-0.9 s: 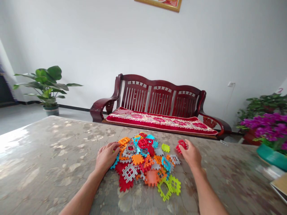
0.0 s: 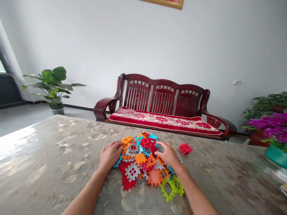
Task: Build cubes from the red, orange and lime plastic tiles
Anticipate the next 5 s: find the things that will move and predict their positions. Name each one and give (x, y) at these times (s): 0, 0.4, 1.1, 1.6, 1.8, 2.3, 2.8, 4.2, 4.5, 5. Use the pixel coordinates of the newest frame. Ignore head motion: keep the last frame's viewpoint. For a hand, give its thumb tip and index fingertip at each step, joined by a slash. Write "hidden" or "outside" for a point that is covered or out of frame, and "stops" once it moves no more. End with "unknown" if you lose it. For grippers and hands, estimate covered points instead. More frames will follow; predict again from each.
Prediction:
solid red tile: (153, 149) (153, 149) (187, 145) hidden hidden hidden hidden hidden hidden hidden
red window tile: (146, 143) (146, 143) (146, 143) (146, 143) (146, 143) (144, 144) hidden (186, 146) hidden hidden
right hand: (158, 151)/(157, 144) (154, 153)/(152, 142) (186, 145)/(189, 142) (177, 144)/(178, 139) (161, 145)/(160, 140) (147, 150)/(142, 141) (162, 145)/(155, 140) (186, 146)/(193, 142) (194, 146)/(196, 143) (193, 145)/(192, 143)

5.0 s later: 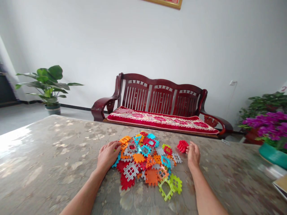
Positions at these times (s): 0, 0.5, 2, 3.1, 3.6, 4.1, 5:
red arch-window tile: (151, 143) (151, 143) (151, 143) (159, 142) (168, 149) (178, 141) (185, 144)
right hand: (191, 144)/(190, 142) (168, 152)/(167, 145) (166, 145)/(165, 140) (163, 143)/(161, 142) (170, 153)/(167, 146) (176, 144)/(178, 137) (185, 146)/(191, 141)

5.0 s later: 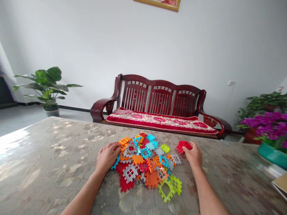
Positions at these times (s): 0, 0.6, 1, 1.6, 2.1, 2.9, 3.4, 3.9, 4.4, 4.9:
red square tile: (143, 167) (143, 167) (143, 167) (143, 167) (143, 167) (146, 163) (148, 164) (154, 150) (182, 141) (182, 142)
right hand: (184, 146)/(190, 142) (184, 143)/(189, 139) (183, 144)/(185, 141) (178, 142)/(179, 139) (146, 177)/(144, 160) (147, 168)/(145, 162) (147, 170)/(147, 166) (157, 155)/(153, 146) (183, 143)/(184, 137) (183, 144)/(184, 139)

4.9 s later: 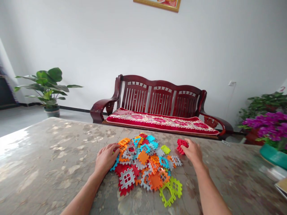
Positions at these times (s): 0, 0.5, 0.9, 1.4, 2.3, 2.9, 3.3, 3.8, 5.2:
right hand: (183, 145)/(184, 140) (184, 146)/(185, 143) (186, 145)/(187, 142) (185, 144)/(191, 142) (184, 145)/(189, 142) (183, 148)/(191, 143) (181, 148)/(191, 142) (180, 150)/(191, 143) (179, 145)/(188, 139)

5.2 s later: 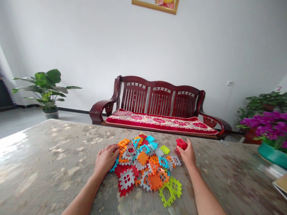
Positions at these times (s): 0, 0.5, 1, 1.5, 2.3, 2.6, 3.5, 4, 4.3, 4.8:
right hand: (178, 145)/(187, 139) (179, 145)/(184, 140) (182, 144)/(184, 141) (187, 142)/(189, 141) (179, 145)/(185, 140) (177, 145)/(186, 140) (184, 145)/(189, 140) stops

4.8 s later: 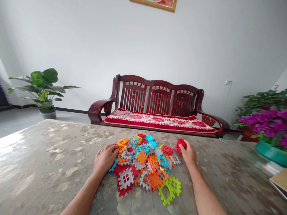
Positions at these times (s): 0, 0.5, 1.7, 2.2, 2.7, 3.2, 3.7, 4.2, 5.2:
red frame tile: (167, 150) (167, 150) (167, 148) (164, 145) (185, 140) (182, 141) (182, 142) hidden hidden
right hand: (181, 144)/(183, 140) (180, 144)/(183, 140) (168, 152)/(166, 145) (169, 150)/(167, 140) (183, 141)/(185, 136) (184, 140)/(185, 137) (182, 140)/(183, 138) (167, 146)/(166, 143) (168, 147)/(169, 142)

